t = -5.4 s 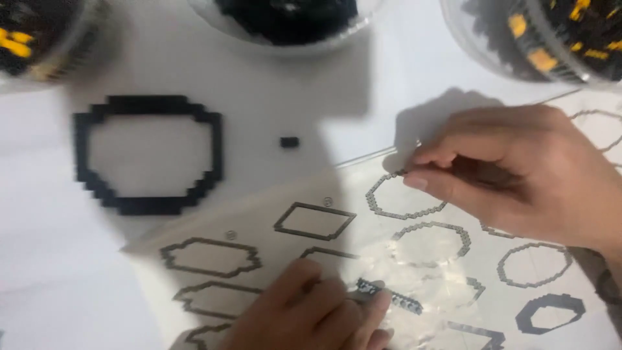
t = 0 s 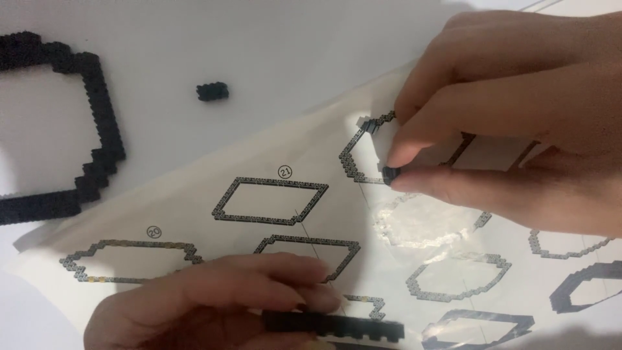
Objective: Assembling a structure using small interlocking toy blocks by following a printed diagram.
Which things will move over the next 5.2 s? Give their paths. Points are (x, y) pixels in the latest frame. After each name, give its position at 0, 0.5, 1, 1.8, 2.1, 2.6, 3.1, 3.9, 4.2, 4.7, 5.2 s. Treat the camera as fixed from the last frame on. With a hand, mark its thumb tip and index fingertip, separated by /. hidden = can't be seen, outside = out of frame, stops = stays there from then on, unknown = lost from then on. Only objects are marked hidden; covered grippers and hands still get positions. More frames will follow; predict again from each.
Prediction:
long black block strip: (335, 326) (293, 344) (285, 302) outside outside outside (270, 346) outside outside outside outside
small black block: hidden hidden (381, 183) (344, 239) (337, 231) (331, 239) (336, 324) (320, 325) (323, 316) (317, 326) (318, 318)
left hand: (263, 277)/(281, 223) (249, 284)/(269, 223) (295, 343)/(292, 232) outside outside outside outside/(275, 319) outside/(299, 320) outside/(296, 326) outside/(305, 335) outside/(307, 324)

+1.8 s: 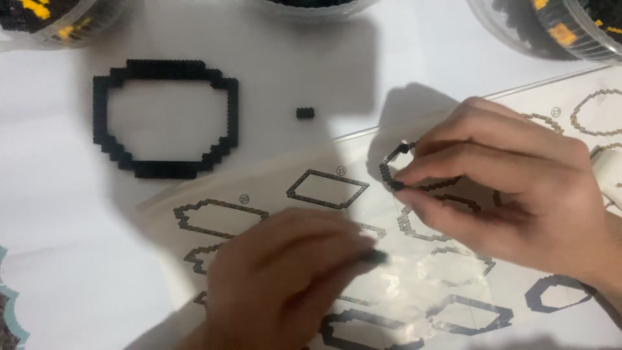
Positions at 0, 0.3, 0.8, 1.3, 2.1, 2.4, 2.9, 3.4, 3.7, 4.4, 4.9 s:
long black block strip: (367, 257) (357, 252) (368, 251) (352, 235) (362, 250) (360, 252) (364, 250) (367, 253) (364, 251) (360, 252) (359, 249)
small black block: (397, 186) (391, 184) (387, 188) (387, 235) (380, 229) (380, 229) (378, 230) (377, 229) (375, 232) (372, 234) (370, 233)
left hand: (369, 258)/(365, 245) (362, 249)/(360, 247) (364, 254)/(357, 251) (354, 253)/(354, 224) (361, 260)/(371, 222) (360, 264)/(370, 222) (364, 263)/(373, 230) (375, 269)/(374, 226) (374, 266)/(369, 227) (367, 267)/(370, 231) (364, 263)/(361, 230)
right hand: (399, 193)/(404, 172) (394, 193)/(398, 173) (388, 196)/(393, 176) (396, 244)/(388, 223) (390, 235)/(376, 233) (388, 233)/(377, 235) (387, 237)/(374, 232) (385, 233)/(373, 232) (381, 238)/(370, 240) (379, 243)/(367, 241) (376, 247)/(362, 237)

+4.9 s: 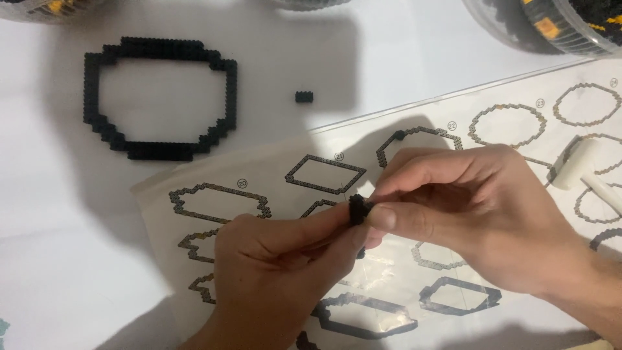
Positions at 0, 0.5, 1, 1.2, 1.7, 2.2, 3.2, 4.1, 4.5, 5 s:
long black block strip: (358, 224) (354, 223) (356, 224) (355, 224) (357, 225) (357, 227) (356, 229) (363, 228) (372, 242) (346, 209)
small black block: (368, 208) (368, 206) (372, 207) (372, 207) (372, 207) (371, 211) (371, 215) (376, 211) (378, 224) (335, 186)
left hand: (363, 236)/(359, 205) (361, 234)/(369, 199) (360, 236)/(369, 201) (359, 237)/(368, 202) (363, 239)/(366, 204) (363, 240)/(367, 208) (364, 242)/(369, 211) (374, 249)/(374, 206) (373, 258)/(360, 180) (343, 220)/(348, 206)
right hand: (375, 221)/(361, 212) (376, 213)/(366, 214) (379, 214)/(368, 211) (378, 213)/(368, 210) (379, 213)/(368, 212) (377, 217)/(366, 215) (377, 224)/(365, 221) (388, 223)/(373, 216) (391, 237)/(373, 220) (435, 144)/(424, 119)

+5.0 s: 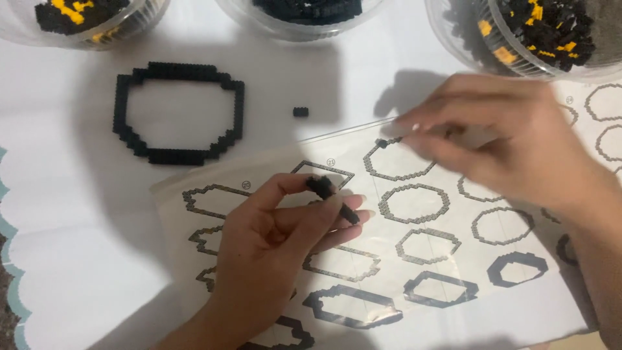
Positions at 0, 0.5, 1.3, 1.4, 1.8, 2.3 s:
small black block: (382, 144) (385, 158) (389, 173) (394, 173) (394, 189) (403, 182)
left hand: (331, 208)/(336, 199) (341, 213)/(336, 197) (342, 209)/(345, 189) stops
right hand: (406, 149)/(398, 129) (386, 168)/(384, 158) (399, 186)/(389, 158) (400, 189)/(390, 160) (405, 202)/(394, 172) (415, 194)/(404, 171)

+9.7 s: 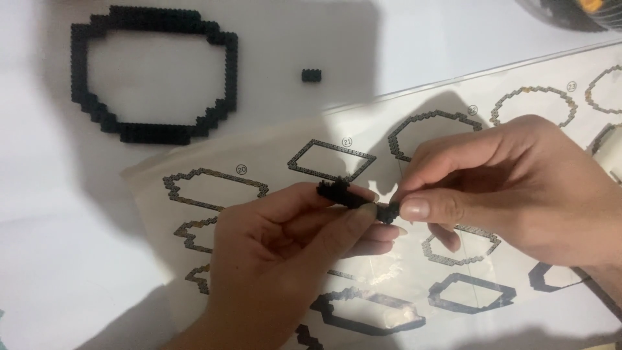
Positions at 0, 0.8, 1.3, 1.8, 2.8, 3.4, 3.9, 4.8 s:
long black block strip: (357, 202) (366, 215) (375, 220) (398, 232) (406, 253) stops
small black block: (341, 184) (342, 210) (349, 221) (362, 227) (388, 239) stops
small black block: (394, 209) (407, 201) (413, 205) (436, 225) (434, 253) stops
left hand: (365, 220)/(377, 198) (381, 227)/(376, 209) (388, 229)/(393, 205) (412, 249)/(403, 221) (314, 120)/(300, 95) outside outside unknown
right hand: (410, 213)/(392, 213) (432, 218)/(424, 198) (427, 222)/(427, 215) (463, 210)/(460, 202) (418, 173)/(423, 160) (456, 200)/(475, 188) (462, 183)/(487, 181) (513, 100)/(489, 117)

